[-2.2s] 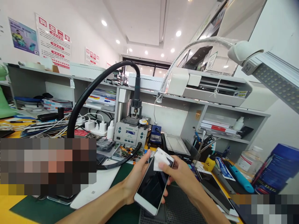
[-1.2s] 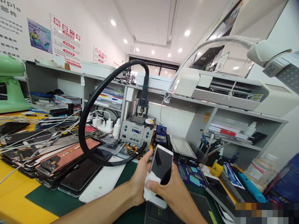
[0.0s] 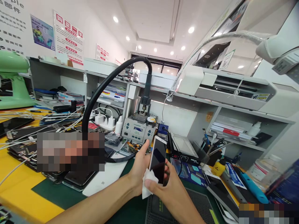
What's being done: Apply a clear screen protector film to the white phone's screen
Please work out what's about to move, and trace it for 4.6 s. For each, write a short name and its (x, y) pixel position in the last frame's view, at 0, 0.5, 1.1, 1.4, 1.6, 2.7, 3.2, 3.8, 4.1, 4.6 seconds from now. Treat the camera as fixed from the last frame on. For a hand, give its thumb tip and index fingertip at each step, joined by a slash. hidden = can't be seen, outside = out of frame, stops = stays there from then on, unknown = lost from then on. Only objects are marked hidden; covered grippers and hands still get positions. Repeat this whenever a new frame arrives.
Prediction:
white smartphone: (158, 163) (154, 160) (156, 162) (160, 170) (162, 175) (166, 192) (164, 173) (158, 163) (156, 161) (156, 161)
white cleaning wipe: (149, 184) (154, 179) (165, 183) (171, 167) (176, 160) (173, 164) (159, 172) (149, 184) (153, 183) (166, 182)
left hand: (150, 140)/(169, 154) (149, 141)/(165, 150) (151, 142)/(170, 155) (158, 146)/(174, 159) (160, 147)/(179, 167) (162, 152)/(185, 180) (157, 145)/(178, 161) (152, 143)/(170, 153) (150, 141)/(166, 150) (151, 141)/(166, 151)
right hand: (147, 180)/(158, 160) (152, 181)/(158, 160) (164, 183)/(161, 173) (171, 162)/(166, 164) (175, 157)/(170, 161) (170, 158)/(179, 153) (158, 172)/(170, 153) (148, 185)/(167, 157) (153, 182)/(167, 153) (167, 181)/(164, 154)

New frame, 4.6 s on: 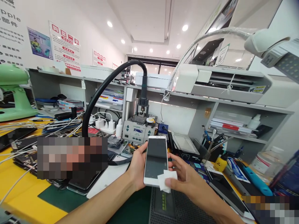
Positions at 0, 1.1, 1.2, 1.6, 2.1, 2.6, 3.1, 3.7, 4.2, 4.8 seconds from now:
white smartphone: (156, 161) (168, 188) (169, 191) (168, 187) (161, 163) (155, 161) (152, 161) (160, 174) (162, 170) (166, 176)
white cleaning wipe: (167, 180) (179, 161) (177, 161) (173, 160) (153, 185) (156, 182) (177, 177) (221, 179) (225, 182) (225, 182)
left hand: (150, 142)/(166, 150) (164, 153)/(185, 183) (164, 154)/(186, 189) (162, 151)/(185, 176) (150, 141)/(171, 152) (151, 143)/(163, 149) (149, 147)/(157, 151) (159, 152)/(169, 163) (157, 149)/(170, 158) (155, 157)/(165, 164)
right hand: (167, 179)/(163, 153) (178, 153)/(176, 162) (176, 153)/(175, 163) (171, 155)/(182, 152) (152, 184)/(165, 156) (158, 188)/(161, 159) (180, 181)/(178, 182) (221, 171)/(222, 170) (187, 162)/(185, 163) (182, 217)/(171, 168)

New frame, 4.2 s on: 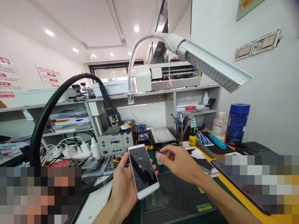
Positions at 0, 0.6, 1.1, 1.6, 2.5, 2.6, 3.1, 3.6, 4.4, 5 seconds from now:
white smartphone: (143, 170) (147, 174) (159, 198) (160, 201) stops
left hand: (132, 153)/(148, 156) (131, 162)/(144, 164) (141, 214)/(140, 187) outside/(140, 196) outside/(137, 185) stops
right hand: (158, 154)/(160, 154) (165, 202)/(150, 165) (184, 222)/(157, 178) (189, 213)/(168, 176) (175, 176)/(168, 172) (175, 176)/(169, 173) (174, 175)/(169, 173) (172, 175)/(172, 176) (172, 175)/(174, 179) (171, 175)/(175, 181)

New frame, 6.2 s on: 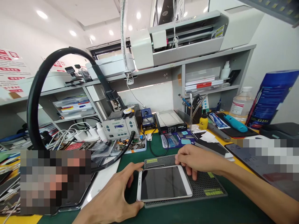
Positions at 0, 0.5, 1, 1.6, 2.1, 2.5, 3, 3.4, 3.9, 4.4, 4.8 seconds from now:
clear screen protector: hidden hidden (167, 191) (166, 185) (164, 177) (162, 165) (116, 157) (113, 160) (115, 163) (111, 162) (122, 160)
left hand: (137, 204)/(141, 165) (138, 205)/(142, 166) (140, 206)/(142, 164) (140, 209)/(143, 164) (140, 207)/(141, 162) (128, 177)/(133, 157) (111, 156)/(121, 158) (110, 164)/(117, 159) (115, 163)/(117, 161) (111, 166)/(110, 151) (113, 152)/(121, 144)
right hand: (177, 159)/(180, 166) (175, 158)/(178, 165) (176, 181)/(173, 167) (196, 206)/(171, 161) (190, 193)/(170, 162) (175, 171)/(168, 155) (182, 133)/(171, 135) (185, 131)/(173, 134) (184, 132)/(172, 135) stops

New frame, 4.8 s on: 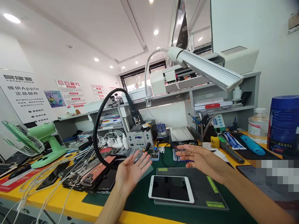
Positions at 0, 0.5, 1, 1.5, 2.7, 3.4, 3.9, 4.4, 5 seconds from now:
clear screen protector: (139, 163) (149, 155) (147, 155) (146, 155) (146, 156) (147, 156) (149, 154) (149, 153) (149, 151)
left hand: (134, 155)/(139, 151) (133, 147)/(142, 143) (129, 148)/(140, 142) (130, 147)/(140, 142) (130, 146)/(140, 141) (132, 147)/(143, 141) (135, 147)/(149, 145) (139, 147)/(153, 152) (150, 153)/(155, 152)
right hand: (183, 145)/(177, 148) (161, 161)/(164, 150) (152, 168)/(154, 156) (150, 168)/(152, 158) (150, 170)/(150, 159) (150, 170)/(152, 159) (152, 169)/(153, 157) (152, 167)/(154, 156) (158, 158)/(161, 148)

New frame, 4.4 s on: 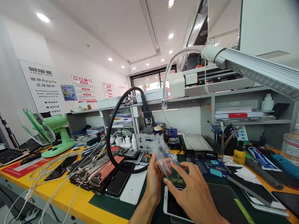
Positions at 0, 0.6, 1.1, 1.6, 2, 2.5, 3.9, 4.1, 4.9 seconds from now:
clear screen protector: (165, 160) (166, 159) (163, 154) (178, 161) (186, 171) (186, 176) (185, 182) (183, 180) (181, 179)
left hand: (155, 153)/(170, 160) (168, 161)/(172, 160) (176, 166)/(176, 165) (190, 184)/(185, 189) (196, 193)/(189, 198) (195, 193)/(189, 198) (184, 178)/(187, 178) stops
right hand: (168, 178)/(171, 164) (178, 169)/(179, 156) (177, 169)/(175, 173) (181, 169)/(180, 167) (184, 162)/(184, 165) unknown

